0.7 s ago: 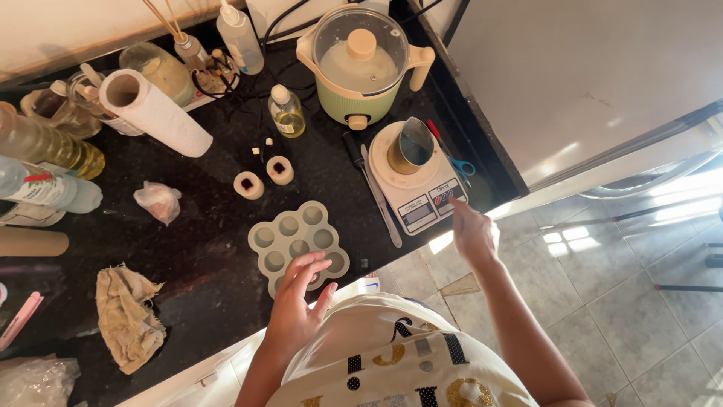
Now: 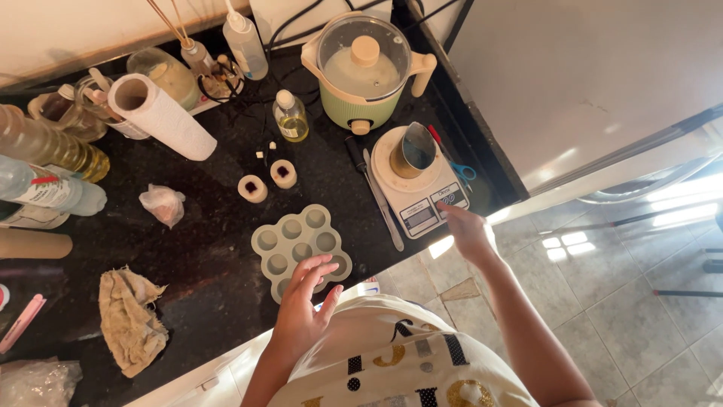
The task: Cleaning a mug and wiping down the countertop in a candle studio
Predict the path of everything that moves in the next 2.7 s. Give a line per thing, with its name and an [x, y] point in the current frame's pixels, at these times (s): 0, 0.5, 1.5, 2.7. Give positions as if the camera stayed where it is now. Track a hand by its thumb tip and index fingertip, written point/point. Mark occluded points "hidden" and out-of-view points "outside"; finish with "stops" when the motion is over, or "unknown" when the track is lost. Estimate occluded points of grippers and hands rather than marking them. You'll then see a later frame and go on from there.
left hand: [338, 288]/[338, 267] [336, 286]/[337, 266] [314, 289]/[316, 275] [280, 305]/[271, 322]
right hand: [453, 213]/[447, 203] [444, 213]/[468, 199] [402, 231]/[404, 223] [353, 240]/[352, 235]

